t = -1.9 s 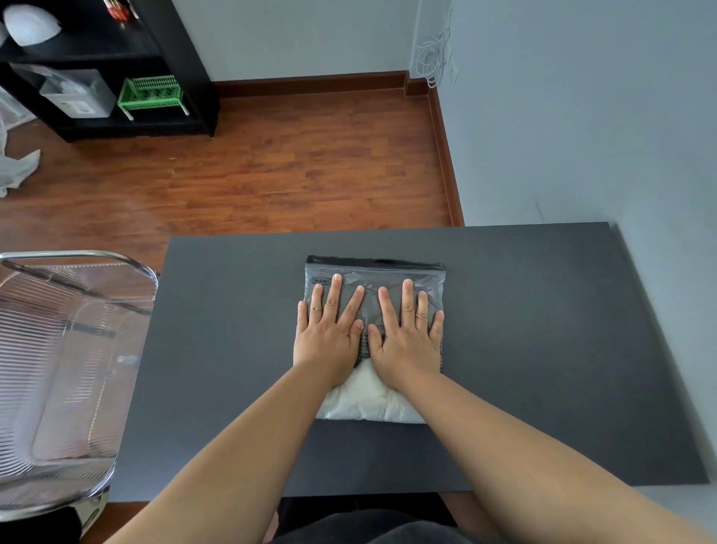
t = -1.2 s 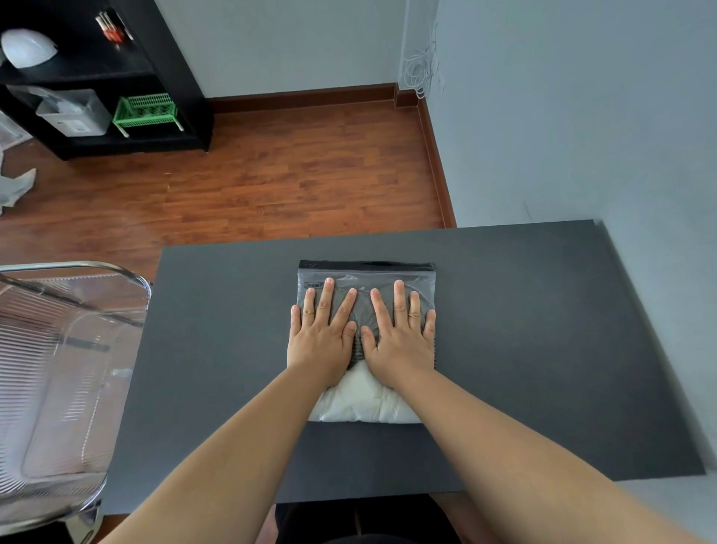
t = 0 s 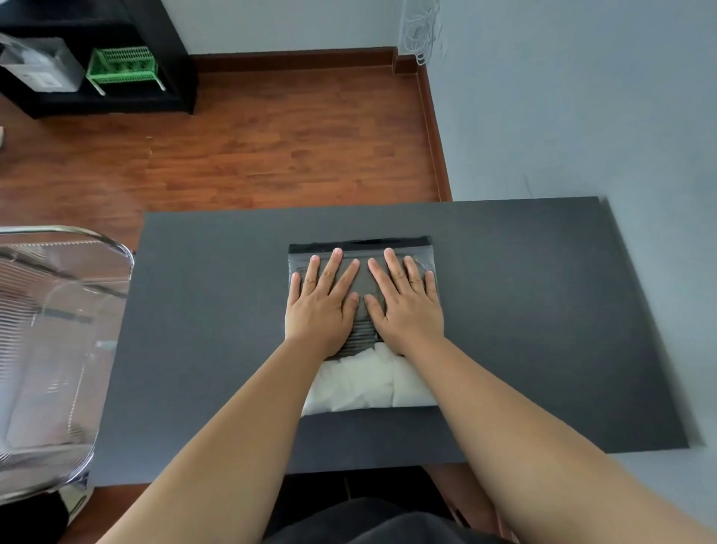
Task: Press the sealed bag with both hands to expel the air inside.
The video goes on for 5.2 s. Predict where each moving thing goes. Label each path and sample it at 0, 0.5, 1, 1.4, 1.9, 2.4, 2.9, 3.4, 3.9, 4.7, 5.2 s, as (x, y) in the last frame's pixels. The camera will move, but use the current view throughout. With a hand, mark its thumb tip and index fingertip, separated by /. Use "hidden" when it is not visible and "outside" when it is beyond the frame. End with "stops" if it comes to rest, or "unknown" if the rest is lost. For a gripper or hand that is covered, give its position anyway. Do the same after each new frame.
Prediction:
left hand: (353, 290)/(351, 258) (307, 296)/(286, 261) (356, 343)/(352, 305) (324, 337)/(312, 297) (354, 351)/(364, 330) (367, 350)/(345, 279) (350, 299)/(346, 264) (344, 303)/(326, 260) (356, 279)/(348, 245) (354, 277)/(354, 249) (350, 280)/(349, 253)
right hand: (371, 293)/(376, 259) (434, 287)/(456, 258) (375, 343)/(393, 298) (407, 326)/(418, 290) (381, 340)/(369, 309) (384, 315)/(385, 278) (376, 301)/(378, 269) (391, 294)/(400, 263) (374, 272)/(373, 247) (371, 271)/(369, 249) (373, 276)/(370, 258)

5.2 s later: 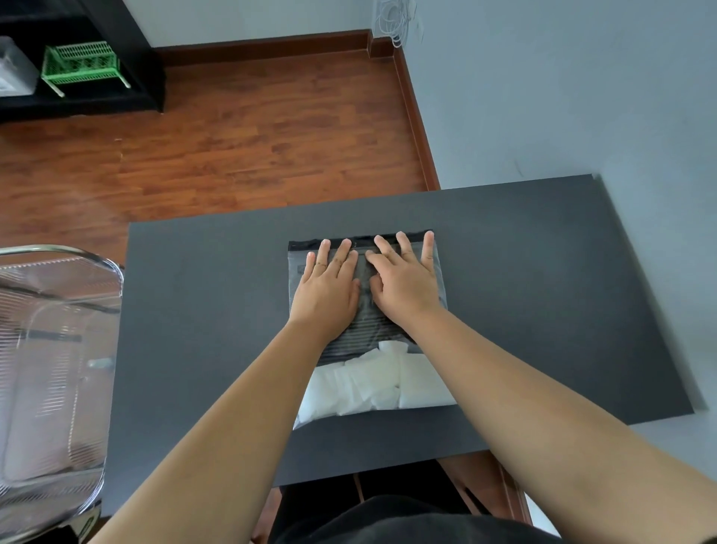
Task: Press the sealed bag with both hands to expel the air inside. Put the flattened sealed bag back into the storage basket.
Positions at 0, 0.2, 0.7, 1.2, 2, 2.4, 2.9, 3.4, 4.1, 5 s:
clear zip bag with black stripes and white cloth inside: (369, 324) (369, 324) (371, 325) (371, 326) (372, 327) (375, 333) (376, 337) (382, 336) (386, 329) (321, 352)
left hand: (354, 277)/(350, 249) (355, 277)/(350, 247) (351, 274)/(349, 245) (342, 275)/(343, 248) (334, 278)/(324, 245) (334, 282)/(313, 243) (339, 286)/(315, 247) (345, 302)/(280, 264) (318, 331)/(280, 308) (223, 342)/(239, 350)
right hand: (377, 271)/(372, 253) (374, 271)/(370, 252) (381, 262)/(370, 251) (373, 269)/(367, 241) (421, 275)/(406, 246) (445, 286)/(436, 261) (458, 290)/(453, 263) (437, 309)/(456, 279) (438, 301)/(463, 258) (365, 321)/(363, 326)

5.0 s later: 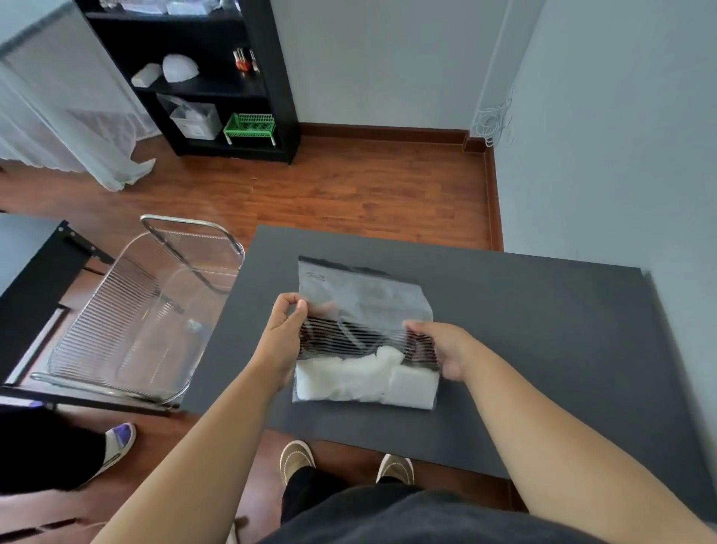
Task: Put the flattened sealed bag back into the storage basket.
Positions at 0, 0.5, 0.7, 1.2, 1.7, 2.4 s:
clear zip bag with black stripes and white cloth inside: (364, 335) (320, 339) (296, 339) (189, 309) (165, 325) (179, 325)
left hand: (303, 302)/(312, 309) (279, 384)/(269, 365) (244, 375)/(231, 342) (118, 334)/(103, 329) (105, 351)/(93, 345) (167, 353)/(176, 329)
right hand: (404, 327)/(401, 331) (358, 319)/(361, 302) (343, 297)/(347, 292) (258, 287)/(256, 277) (215, 296)/(233, 273) (208, 338)/(197, 317)

